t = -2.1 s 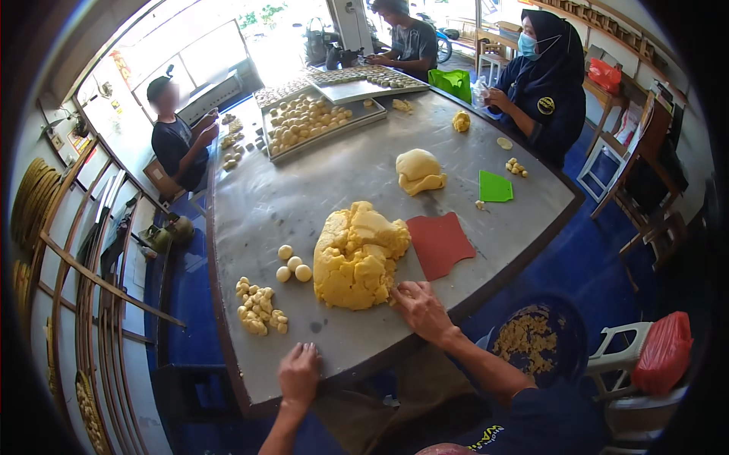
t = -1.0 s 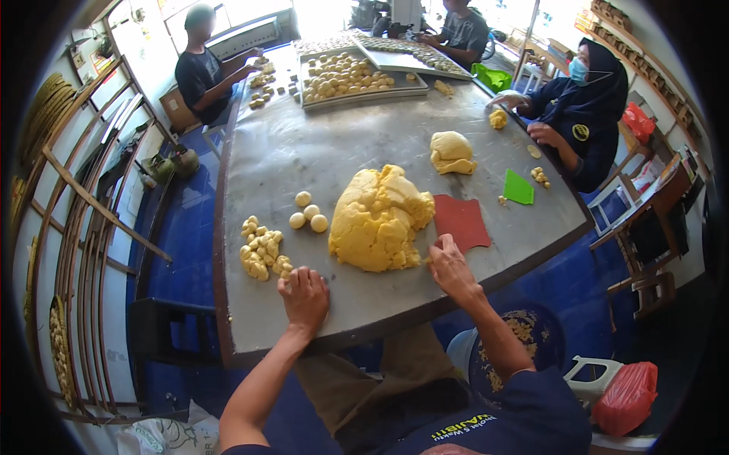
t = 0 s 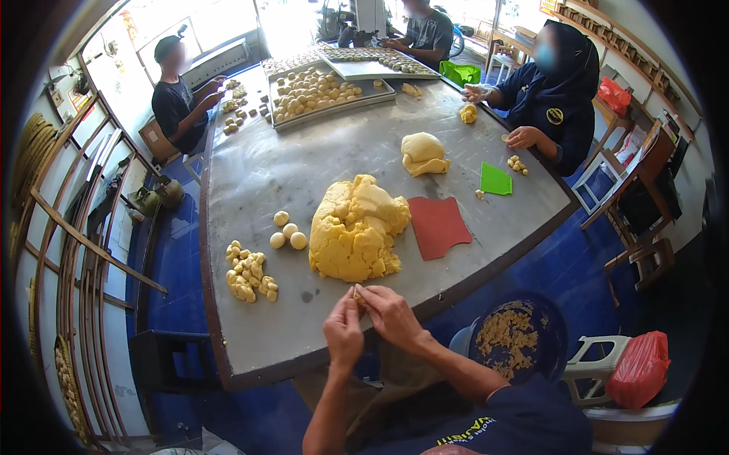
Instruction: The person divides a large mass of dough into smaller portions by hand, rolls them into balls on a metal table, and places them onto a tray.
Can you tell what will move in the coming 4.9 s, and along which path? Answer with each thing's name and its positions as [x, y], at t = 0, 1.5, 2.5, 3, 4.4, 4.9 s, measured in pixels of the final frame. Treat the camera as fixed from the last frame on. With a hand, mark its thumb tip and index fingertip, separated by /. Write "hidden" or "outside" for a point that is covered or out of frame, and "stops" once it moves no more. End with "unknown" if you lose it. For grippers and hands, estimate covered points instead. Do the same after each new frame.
pale dough piece: [358, 297] [319, 307] [278, 242] stops
pinch of yellow filling: hidden hidden [384, 277] [386, 278] [393, 263] [405, 259]
left hand: [347, 298]/[355, 296] [316, 301]/[327, 303] [290, 285]/[287, 287] [275, 291]/[260, 282] [305, 296]/[294, 292] [300, 324]/[292, 320]
right hand: [366, 307]/[357, 287] [377, 273]/[378, 255] [391, 283]/[390, 270] [395, 283]/[391, 273] [405, 271]/[396, 253] [414, 270]/[404, 254]

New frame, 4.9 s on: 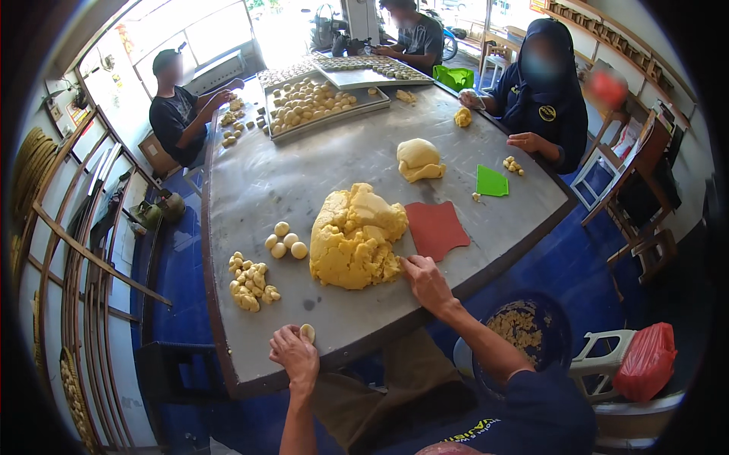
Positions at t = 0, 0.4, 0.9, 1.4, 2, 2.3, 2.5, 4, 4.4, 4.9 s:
pale dough piece: [306, 333] [303, 328] [363, 297] [337, 317] [348, 327] [329, 321] [319, 317] [288, 263] stops
left hand: [301, 332]/[293, 328] [297, 324]/[297, 321] [352, 303]/[359, 298] [350, 317]/[346, 313] [357, 318]/[352, 317] [319, 314]/[331, 315] [321, 316]/[327, 316] [273, 298]/[273, 284] [261, 299]/[263, 294] [254, 319]/[252, 304]
right hand: [411, 274]/[400, 259] [416, 272]/[408, 262] [380, 307]/[368, 290] [346, 331]/[336, 318] [362, 307]/[360, 279] [385, 274]/[382, 249] [395, 277]/[387, 255] [402, 280]/[393, 246] [411, 280]/[401, 261] [406, 271]/[392, 263]

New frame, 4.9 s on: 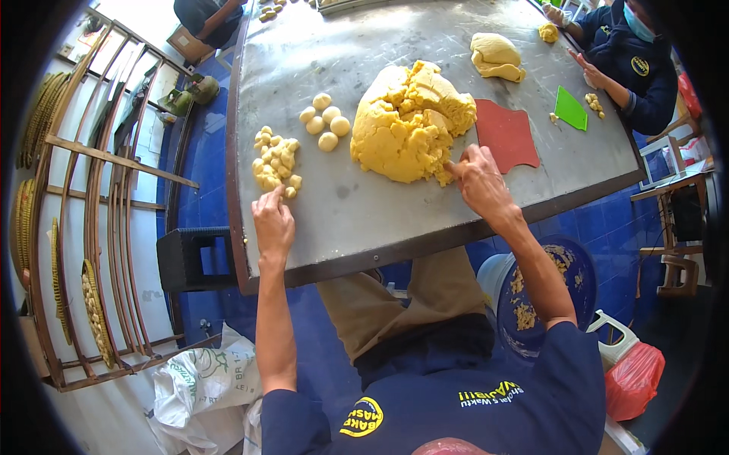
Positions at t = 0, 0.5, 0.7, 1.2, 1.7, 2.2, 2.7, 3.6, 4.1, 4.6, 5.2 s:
pale dough piece: hidden [326, 204] [334, 216] [340, 216] [346, 216] [351, 216] [391, 202] [402, 222] [358, 196] [344, 216] [313, 62]
pinch of yellow filling: [450, 172] [458, 172] [461, 166] [464, 170] [475, 179] [483, 180] hidden hidden hidden hidden hidden
left hand: [280, 202]/[280, 186] [326, 202]/[324, 193] [344, 214]/[326, 203] [348, 180]/[342, 176] [346, 191]/[330, 185] [341, 206]/[341, 203] [393, 205]/[395, 206] [412, 213]/[401, 208] [356, 196]/[370, 192] [338, 212]/[338, 210] [337, 197]/[332, 184]
right hand: [465, 175]/[452, 161] [468, 183]/[458, 165] [474, 173]/[465, 150] [471, 180]/[467, 161] [488, 195]/[475, 167] [491, 188]/[484, 170] [401, 219]/[393, 200] [404, 209]/[404, 175] [447, 180]/[445, 162] [455, 180]/[453, 161] [452, 183]/[459, 151]

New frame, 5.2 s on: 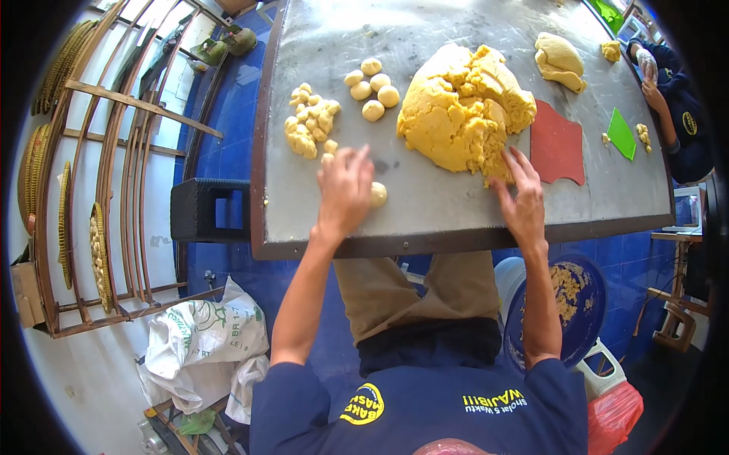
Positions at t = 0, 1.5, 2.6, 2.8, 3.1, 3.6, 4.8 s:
pale dough piece: [327, 159] hidden [366, 195] [361, 192] [407, 189] [421, 197] [401, 181]
pinch of yellow filling: [498, 176] [501, 169] [506, 167] [530, 187] [512, 214] hidden hidden
left hand: [373, 171]/[369, 155] [372, 150]/[362, 148] [365, 186]/[361, 177] [355, 186]/[356, 179] [396, 179]/[403, 175] [438, 193]/[434, 188] [403, 177]/[416, 175]
right hand: [496, 179]/[509, 149] [517, 185]/[512, 158] [513, 177]/[506, 160] [538, 193]/[530, 175] [521, 225]/[513, 202] [437, 209]/[427, 187] [493, 160]/[500, 141]

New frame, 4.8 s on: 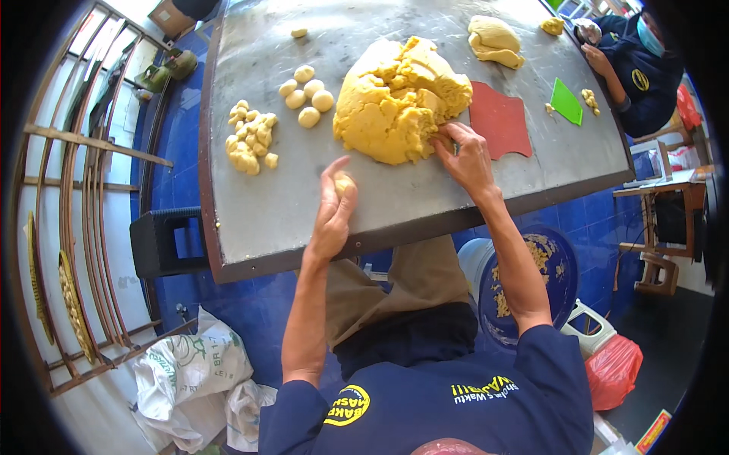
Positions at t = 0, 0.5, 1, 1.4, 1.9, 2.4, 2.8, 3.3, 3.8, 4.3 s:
pale dough piece: [343, 183] [320, 201] [322, 204] [301, 157] [358, 23] stops
pale dough piece: [271, 160] [271, 160] [268, 160] [282, 174] [299, 192] [317, 209] [316, 209] [315, 209] [373, 185] [365, 206]
pinch of yellow filling: [436, 139] [436, 159] [432, 154] [431, 151] [441, 157] [446, 149] [451, 172] [451, 160] hidden hidden
left hand: [343, 180]/[357, 175] [315, 197]/[314, 195] [312, 150]/[304, 155] [295, 186]/[290, 160] [310, 205]/[306, 197] [321, 160]/[309, 156] [322, 170]/[308, 170] [303, 202]/[299, 199] [369, 186]/[371, 184] [383, 201]/[376, 195]
right hand: [433, 148]/[439, 128] [447, 171]/[439, 150] [436, 160]/[434, 142] [430, 163]/[432, 137] [444, 170]/[440, 144] [458, 157]/[446, 137] [466, 185]/[454, 159] [461, 176]/[451, 148] [382, 202]/[373, 183] [371, 211]/[362, 184]

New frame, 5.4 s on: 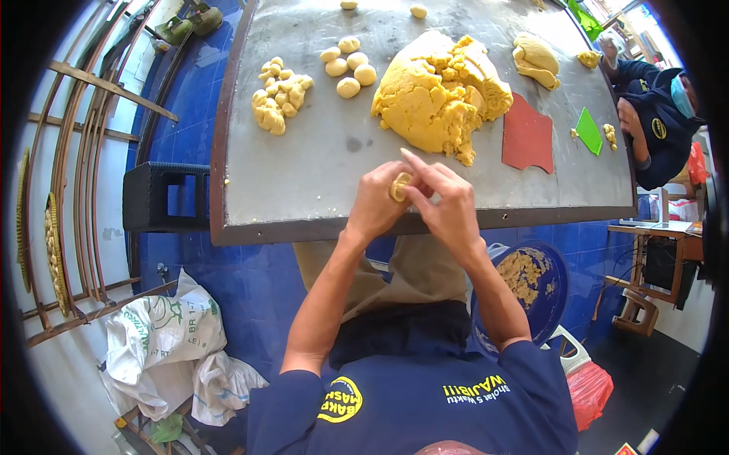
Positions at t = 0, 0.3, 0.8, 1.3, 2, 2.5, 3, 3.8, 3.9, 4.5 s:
pale dough piece: [400, 187] [394, 181] [373, 178] [352, 174] [342, 145] [387, 22] stops
pale dough piece: hidden hidden hidden hidden hidden hidden hidden [270, 142] [296, 155] [333, 186]
clump of small dough chunks: [279, 97] [279, 97] [279, 97] [279, 97] [279, 97] [290, 105] [277, 116] [283, 111] [275, 122] [275, 122]
left hand: [428, 185]/[414, 176] [419, 172]/[412, 179] [371, 160]/[377, 159] [345, 150]/[342, 155] [341, 147]/[339, 127] [291, 74]/[286, 70] [260, 104]/[256, 94] [277, 146]/[273, 131] [305, 160]/[296, 147] [357, 141]/[346, 132]
right hand: [419, 188]/[414, 155] [448, 134]/[460, 94] [464, 159]/[470, 144] [473, 168]/[478, 150] [477, 165]/[483, 152] [477, 168]/[482, 151] [477, 164]/[486, 136] [485, 165]/[476, 147] [488, 168]/[485, 139] [493, 174]/[485, 151]

